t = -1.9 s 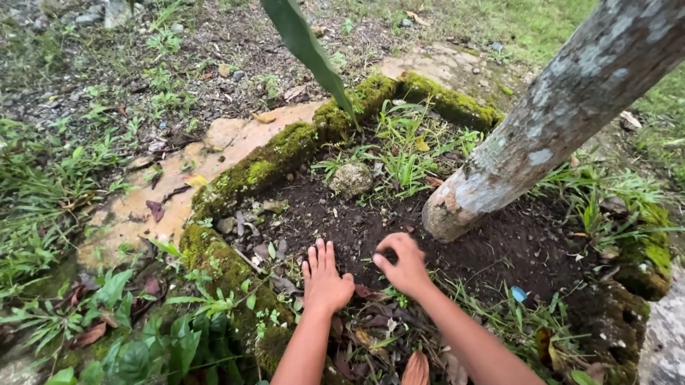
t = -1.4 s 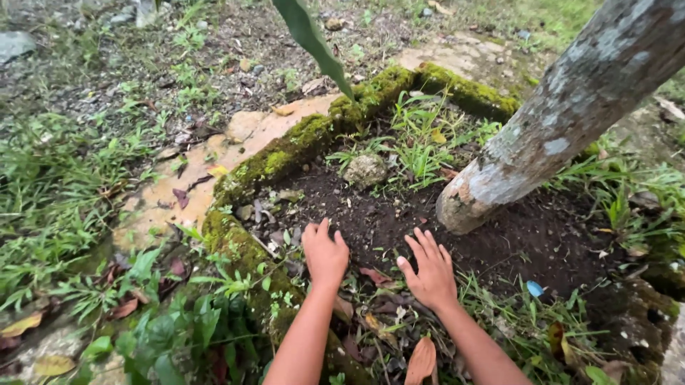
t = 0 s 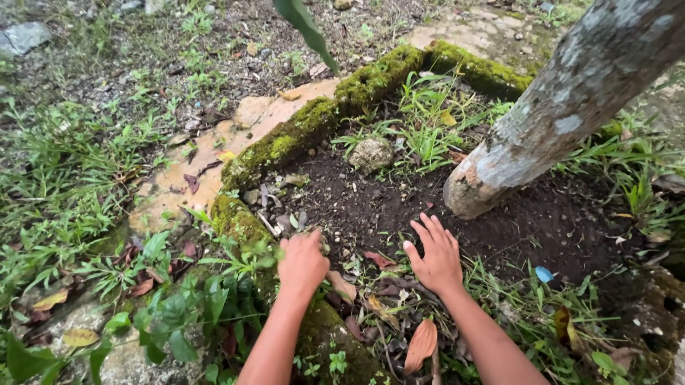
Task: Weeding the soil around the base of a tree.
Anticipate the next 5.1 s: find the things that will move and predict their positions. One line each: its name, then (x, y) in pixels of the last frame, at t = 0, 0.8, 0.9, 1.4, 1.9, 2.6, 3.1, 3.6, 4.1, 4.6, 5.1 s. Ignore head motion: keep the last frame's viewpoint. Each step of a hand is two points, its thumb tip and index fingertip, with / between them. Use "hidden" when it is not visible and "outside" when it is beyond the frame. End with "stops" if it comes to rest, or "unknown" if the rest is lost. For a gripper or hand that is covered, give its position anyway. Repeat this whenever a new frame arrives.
left hand: (312, 254)/(316, 244) (297, 243)/(291, 241) (301, 248)/(296, 249) (296, 246)/(290, 245) (353, 277)/(360, 268) (393, 270)/(392, 254) (436, 288)/(422, 292) (475, 308)/(476, 276) (486, 290)/(482, 265) (583, 278)/(572, 252) (564, 273)/(552, 247)
right hand: (408, 243)/(415, 220) (409, 245)/(415, 222) (409, 245)/(415, 222) (410, 245)/(416, 223) (410, 246)/(415, 225) (425, 274)/(424, 254) (487, 283)/(503, 255) (491, 283)/(532, 270) (558, 288)/(561, 284) (605, 277)/(612, 265) (610, 240)/(614, 235)

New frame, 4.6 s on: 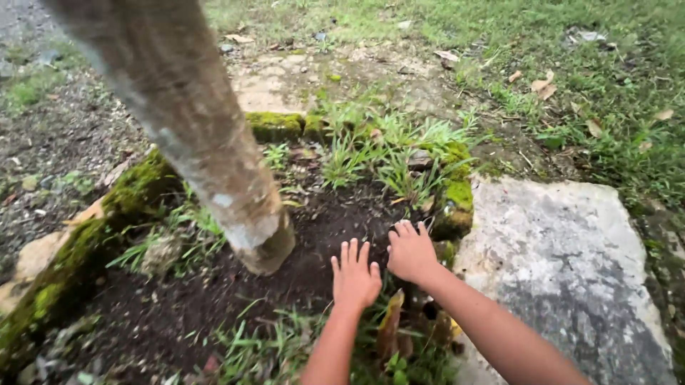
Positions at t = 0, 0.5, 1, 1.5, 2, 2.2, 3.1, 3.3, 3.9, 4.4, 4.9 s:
left hand: (375, 264)/(363, 243) (365, 265)/(351, 245) (363, 261)/(349, 242) (368, 251)/(355, 229) (359, 250)/(346, 226) (355, 249)/(335, 226) (346, 250)/(322, 230) stops
right hand: (390, 251)/(395, 236) (385, 214)/(390, 207) (378, 204)/(378, 204) (376, 205)/(377, 201) (371, 212)/(375, 212) (371, 215)/(376, 216) (369, 214)/(370, 210) (375, 217)/(376, 215) (377, 202)/(385, 194) (375, 199)/(380, 202) (372, 201)/(379, 202)

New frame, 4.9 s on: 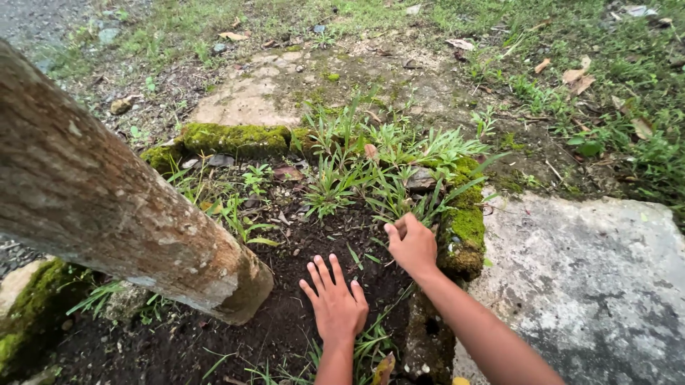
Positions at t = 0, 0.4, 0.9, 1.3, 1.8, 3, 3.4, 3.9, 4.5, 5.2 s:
left hand: (353, 283)/(327, 256) (352, 281)/(325, 255) (352, 282)/(327, 255) (350, 283)/(325, 255) (333, 292)/(324, 260) (324, 303)/(320, 271) (319, 299)/(306, 269) stops
right hand: (389, 227)/(397, 228) (374, 226)/(376, 215) (378, 232)/(385, 243) (386, 238)/(395, 244) (385, 237)/(391, 213) (361, 247)/(371, 220) (369, 256)/(355, 251) (370, 249)/(374, 217) (374, 234)/(378, 248) (385, 241)/(386, 244)

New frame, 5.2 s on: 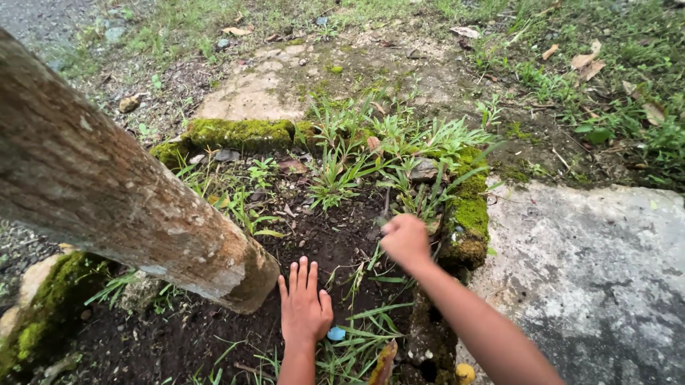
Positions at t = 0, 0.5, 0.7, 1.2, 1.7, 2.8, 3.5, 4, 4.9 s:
long-bladed grass tuft: (430, 198) (432, 197) (435, 197) (434, 197) (438, 192) (439, 194) (411, 190) (399, 204) (379, 250)
right hand: (390, 233)/(390, 235) (394, 219)/(401, 218) (402, 214)/(407, 218) (408, 213)/(407, 219) (403, 208)/(417, 195) (420, 204)/(434, 210) (405, 208)/(407, 223) (384, 230)/(386, 247) (415, 205)/(425, 205)

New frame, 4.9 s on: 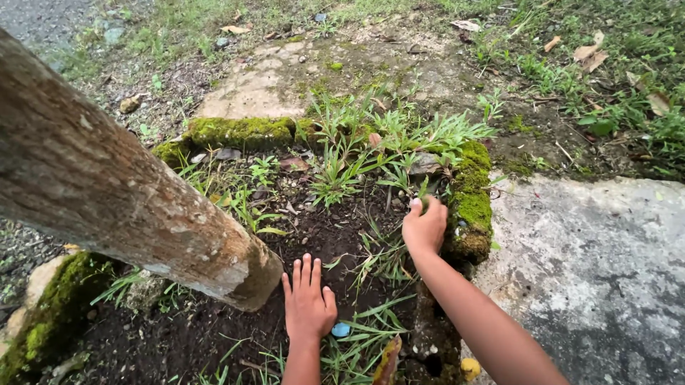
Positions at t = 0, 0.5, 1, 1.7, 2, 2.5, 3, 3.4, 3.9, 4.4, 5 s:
bunch of loose grass blades: (383, 264) (383, 264) (383, 264) (383, 264) (375, 277) (367, 285) (371, 319) (353, 348) (372, 329) stops
left hand: (326, 288)/(314, 259) (325, 289)/(313, 259) (326, 289)/(313, 259) (326, 290)/(313, 260) (326, 290)/(313, 261) (326, 291)/(314, 262) (324, 289)/(313, 262) (315, 286)/(310, 261) (315, 286)/(309, 262) (328, 302)/(319, 274) (319, 296)/(303, 272)
right hand: (418, 202)/(428, 202) (371, 222)/(385, 240) (414, 212)/(418, 213) (371, 229)/(383, 213) (358, 245)/(369, 250) (378, 279)/(387, 248) (385, 264)/(397, 233) (362, 360)/(383, 355) (354, 299)/(369, 299) (358, 285)/(357, 261) (346, 257)/(349, 254)

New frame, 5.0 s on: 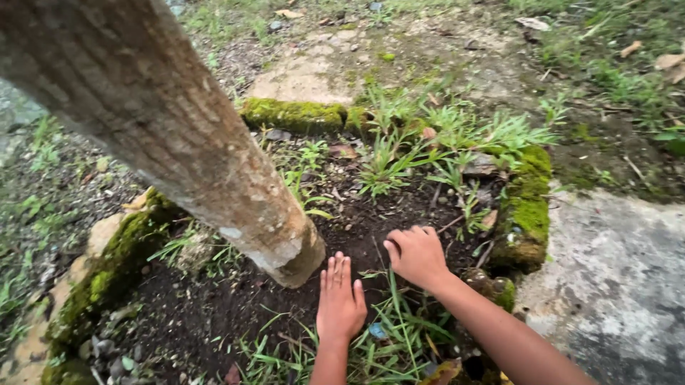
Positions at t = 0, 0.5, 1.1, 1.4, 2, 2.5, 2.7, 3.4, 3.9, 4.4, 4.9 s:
left hand: (357, 282)/(343, 257) (353, 284)/(343, 257) (353, 284)/(343, 256) (354, 274)/(345, 252) (369, 255)/(357, 229) stops
right hand: (388, 248)/(391, 246) (340, 217)/(345, 217) (391, 244)/(397, 235) (395, 227)/(401, 223) (398, 184)/(408, 180) (392, 202)/(394, 195) (390, 197)/(389, 190) (383, 210)/(396, 222) (394, 197)/(394, 196) (391, 192)/(406, 197) (388, 203)/(388, 200)

